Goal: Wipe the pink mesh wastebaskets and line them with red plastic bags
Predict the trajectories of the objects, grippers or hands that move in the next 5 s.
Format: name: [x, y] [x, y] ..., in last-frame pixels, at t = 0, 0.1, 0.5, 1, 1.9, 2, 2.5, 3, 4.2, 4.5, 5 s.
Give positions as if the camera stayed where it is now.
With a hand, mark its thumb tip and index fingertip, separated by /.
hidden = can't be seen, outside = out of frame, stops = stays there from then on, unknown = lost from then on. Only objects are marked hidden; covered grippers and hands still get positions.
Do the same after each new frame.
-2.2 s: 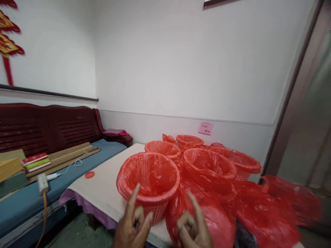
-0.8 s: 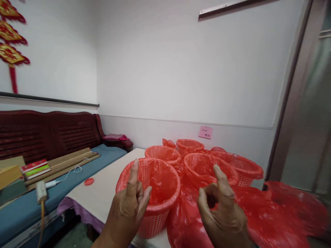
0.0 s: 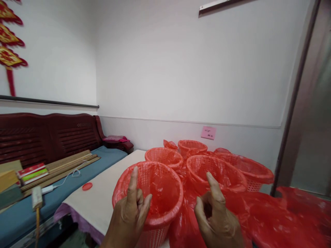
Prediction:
pink mesh wastebasket: [150, 205] [150, 205] [150, 205] [150, 205] [143, 214] [143, 213] [143, 209] [141, 210] [137, 214] stops
red plastic bag: [151, 192] [151, 192] [151, 192] [150, 191] [145, 199] [145, 198] [144, 194] [144, 194] [146, 196] [148, 192] [142, 192]
left hand: [146, 195]/[134, 168] [146, 193]/[135, 168] [133, 187]/[128, 174] [127, 194]/[123, 179] [121, 196]/[115, 189] [120, 194]/[115, 188] [117, 190]/[115, 185] [116, 188]/[114, 186] [132, 198]/[130, 181] [133, 192]/[132, 182] [145, 179]/[145, 168]
right hand: [203, 199]/[212, 176] [202, 197]/[210, 175] [177, 198]/[178, 188] [177, 202]/[175, 194] [174, 214]/[171, 207] [175, 214]/[174, 204] [176, 195]/[176, 199] [176, 194]/[179, 196] [169, 177]/[171, 181] [172, 174]/[174, 173] [145, 194]/[149, 173]

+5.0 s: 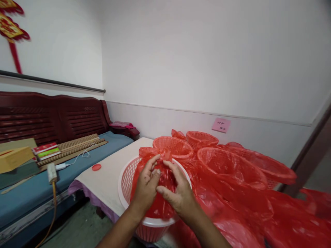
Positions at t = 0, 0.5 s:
red plastic bag: [157, 180] [158, 188]
left hand: [160, 168]/[159, 156] [151, 224]/[157, 214]
right hand: [160, 183]/[163, 161] [181, 175]/[177, 167]

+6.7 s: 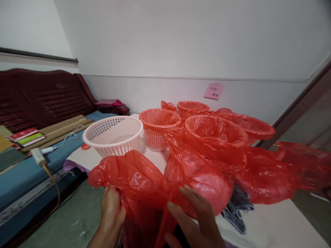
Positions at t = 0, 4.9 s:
red plastic bag: [140, 194] [154, 164]
left hand: [125, 178]/[122, 174] [148, 159]/[148, 154]
right hand: [171, 224]/[167, 204] [153, 172]/[157, 165]

